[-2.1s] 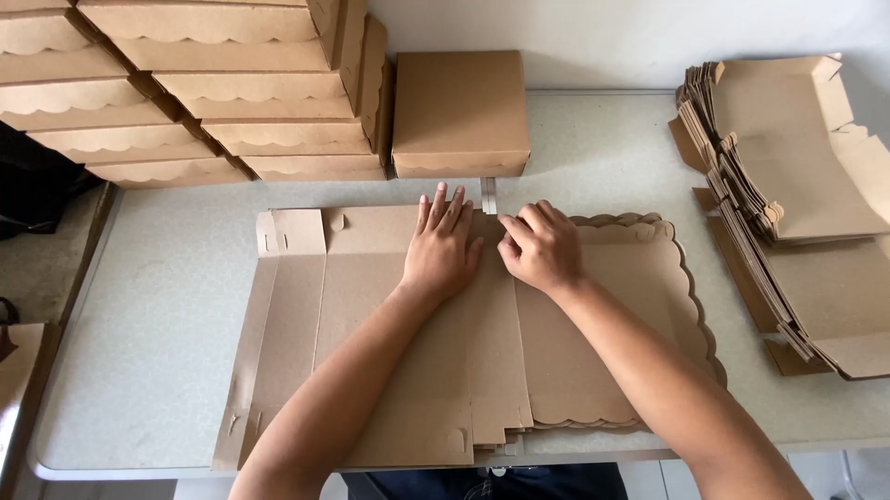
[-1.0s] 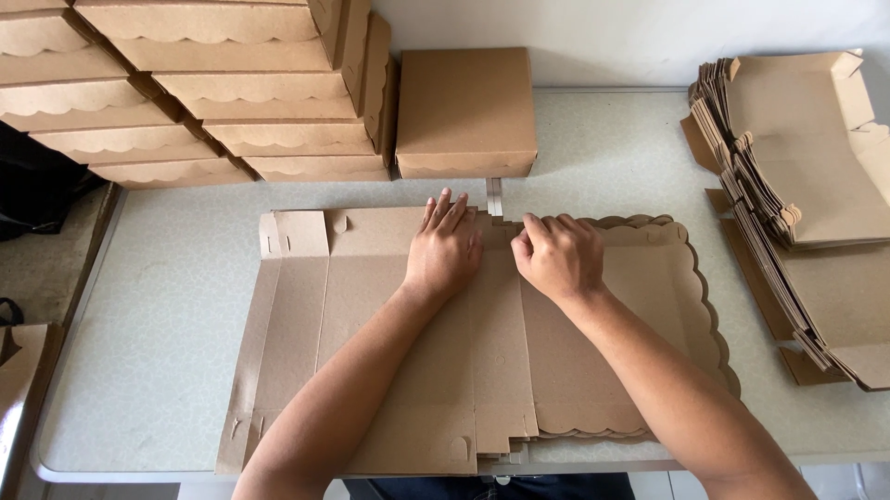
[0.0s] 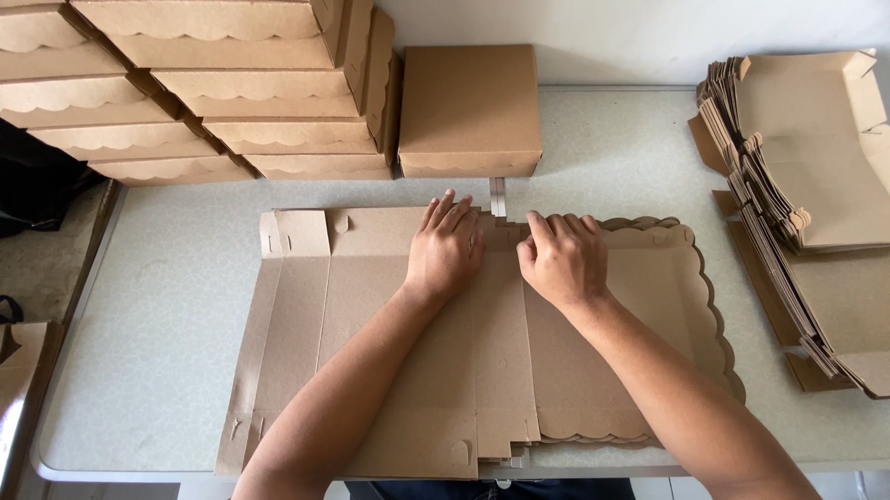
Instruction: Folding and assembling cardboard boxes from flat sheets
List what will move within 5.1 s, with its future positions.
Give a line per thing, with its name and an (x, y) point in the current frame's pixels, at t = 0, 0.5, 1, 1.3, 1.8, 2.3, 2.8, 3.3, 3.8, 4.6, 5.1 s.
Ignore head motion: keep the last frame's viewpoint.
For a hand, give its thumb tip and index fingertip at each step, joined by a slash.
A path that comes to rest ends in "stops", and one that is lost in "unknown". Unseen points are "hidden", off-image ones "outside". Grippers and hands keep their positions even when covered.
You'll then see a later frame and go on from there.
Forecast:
brown cardboard box blank with scalloped lid: (489, 336) (489, 336) (489, 334) (493, 335) (492, 343) (490, 350) (476, 347) (464, 337) (471, 335) (342, 283) (411, 243)
left hand: (478, 232)/(475, 214) (481, 237)/(480, 214) (488, 225)/(477, 190) (486, 219)/(472, 179) (539, 294)/(538, 231) (475, 244)/(493, 204) (464, 235)/(463, 235) (447, 217)/(439, 224) (499, 238)/(488, 208) (280, 170)/(283, 138) unknown
right hand: (535, 237)/(532, 217) (527, 247)/(522, 232) (573, 232)/(569, 229) (580, 224)/(577, 224) (579, 240)/(572, 234) (579, 227)/(576, 229) (599, 262)/(612, 256) (685, 182)/(637, 226) (607, 292)/(532, 216) (475, 356)/(473, 284) (474, 364)/(471, 291)

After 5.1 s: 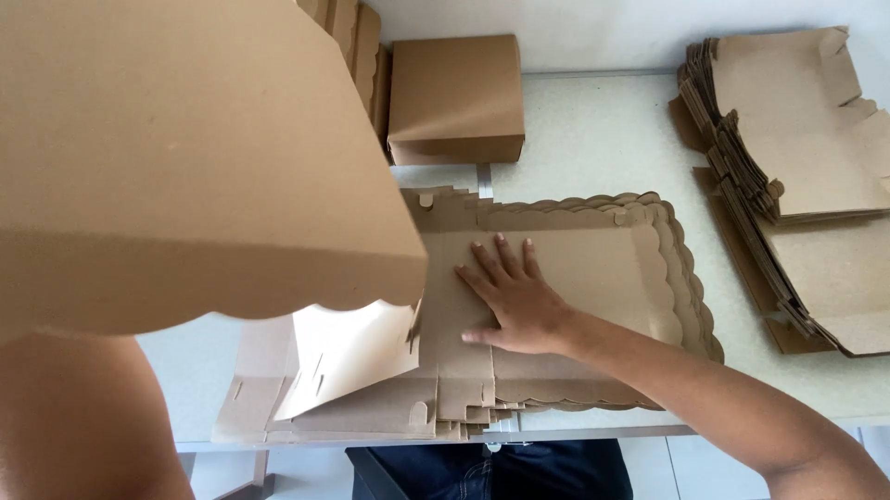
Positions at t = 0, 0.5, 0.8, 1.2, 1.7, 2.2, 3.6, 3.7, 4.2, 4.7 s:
brown cardboard box blank with scalloped lid: (392, 212) (445, 183) (459, 208) (468, 230) (472, 229) (457, 229) (447, 241) (445, 242) stops
right hand: (462, 336)/(458, 268) (516, 239)/(520, 211) (569, 194)/(555, 158) (568, 193)/(556, 167) (568, 169)/(554, 155) (550, 185)/(531, 169) (536, 213)/(536, 222) (532, 214)/(533, 224) stops

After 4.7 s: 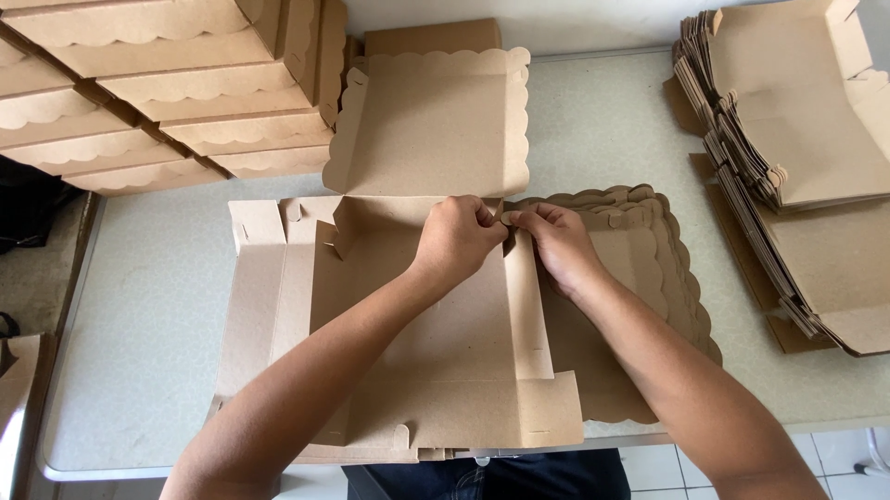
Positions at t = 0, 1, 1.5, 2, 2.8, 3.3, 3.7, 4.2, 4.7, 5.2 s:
brown cardboard box blank with scalloped lid: (420, 247) (424, 252) (422, 248) (425, 248) (429, 251) (449, 248) (465, 241) (471, 241) stops
left hand: (496, 229)/(489, 237) (504, 238)/(497, 242) (489, 230)/(493, 219) (499, 222)/(506, 221) (507, 225)/(515, 245) (374, 220)/(333, 226) (377, 246)/(372, 261) (369, 228)/(375, 239) (374, 222)/(383, 233) (374, 219)/(388, 228)
right hand: (513, 213)/(513, 225) (520, 217)/(516, 228) (513, 216)/(513, 227) (505, 219)/(507, 227) (514, 215)/(525, 232) (527, 212)/(538, 229) (531, 187)/(561, 198) (373, 204)/(400, 215) (375, 225)/(407, 240) (389, 232)/(411, 243)

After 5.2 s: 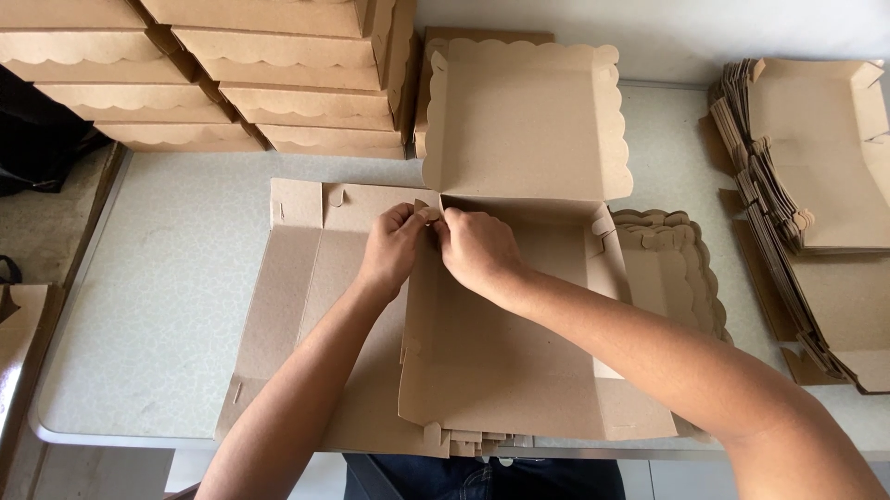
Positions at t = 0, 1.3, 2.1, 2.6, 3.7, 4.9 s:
brown cardboard box blank with scalloped lid: (520, 247) (519, 249) (517, 248) (522, 247) (510, 232) (505, 226)
left hand: (427, 211)/(438, 222) (430, 217)/(432, 228) (433, 216)/(431, 229) (429, 227)/(424, 237) (493, 241)/(468, 237) (594, 387)/(589, 392)
right hand: (437, 226)/(454, 239) (436, 247)/(443, 241) (446, 233)/(444, 223) (451, 238)/(450, 244) (579, 286)/(605, 249) (598, 274)/(594, 266)

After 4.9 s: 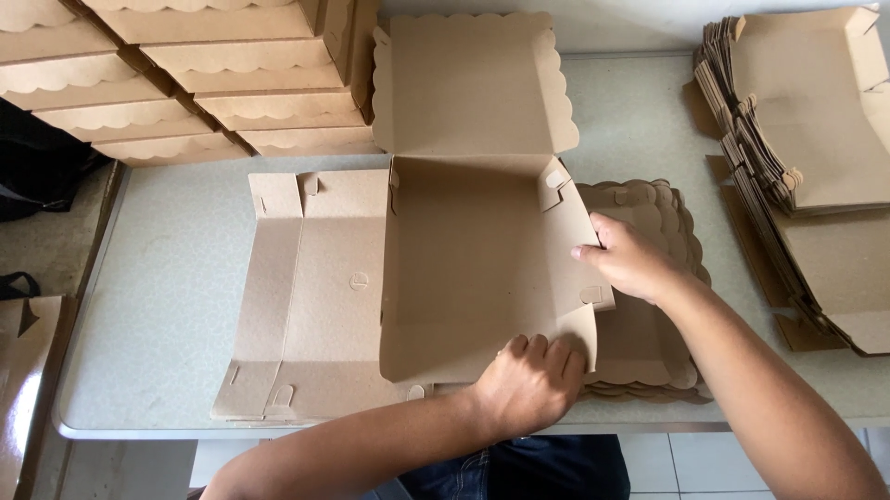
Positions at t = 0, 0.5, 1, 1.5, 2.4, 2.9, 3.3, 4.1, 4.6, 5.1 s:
brown cardboard box blank with scalloped lid: (476, 208) (472, 202) (470, 198) (471, 197) (466, 196) (464, 192) (461, 194) (473, 190) (479, 190) (482, 190)
left hand: (567, 362)/(563, 366) (546, 287)/(537, 319) (536, 271)/(533, 310) (528, 281)/(522, 310) (523, 266)/(522, 299) (524, 265)/(521, 292) (518, 269)/(521, 297) (440, 232)/(419, 214) (415, 260)/(411, 291) (424, 258)/(431, 281)
right hand: (574, 250)/(572, 243) (570, 273)/(593, 296) (548, 282)/(566, 296) (545, 291)/(560, 302) (540, 285)/(554, 296) (548, 271)/(563, 299) (543, 279)/(567, 300) (576, 267)/(590, 286) (574, 241)/(600, 268) (452, 333)/(467, 356)

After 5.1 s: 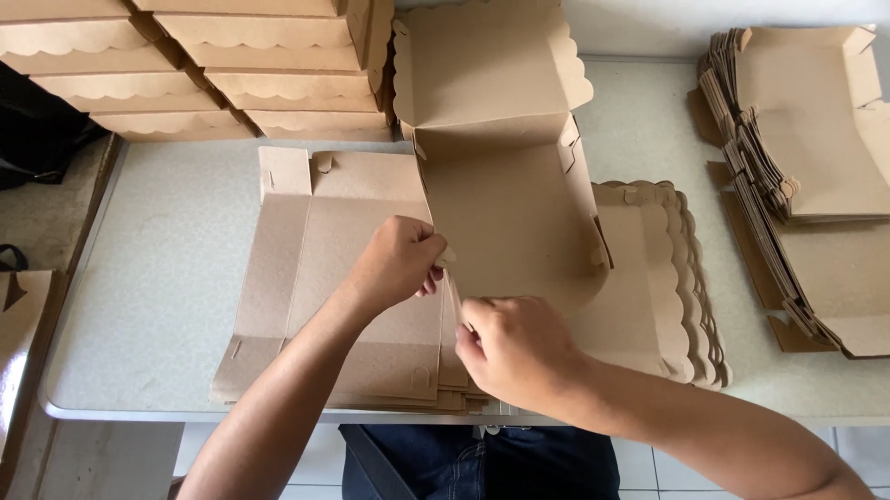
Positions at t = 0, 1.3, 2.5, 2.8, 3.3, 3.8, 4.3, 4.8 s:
brown cardboard box blank with scalloped lid: (501, 181) (504, 158) (512, 148) (509, 155) stops
left hand: (438, 246)/(444, 269) (439, 280)/(442, 293) (455, 262)/(463, 277) (449, 277)/(452, 292) (453, 283)/(450, 299) (464, 272)/(464, 284) (457, 274)/(457, 284) (464, 277)/(463, 286)
right hand: (466, 320)/(480, 344) (450, 275)/(471, 293) (465, 274)/(469, 277) (464, 282)/(463, 281) (471, 279)/(469, 286) (467, 282)/(468, 284) (465, 280)/(465, 285) (466, 278)/(474, 292)

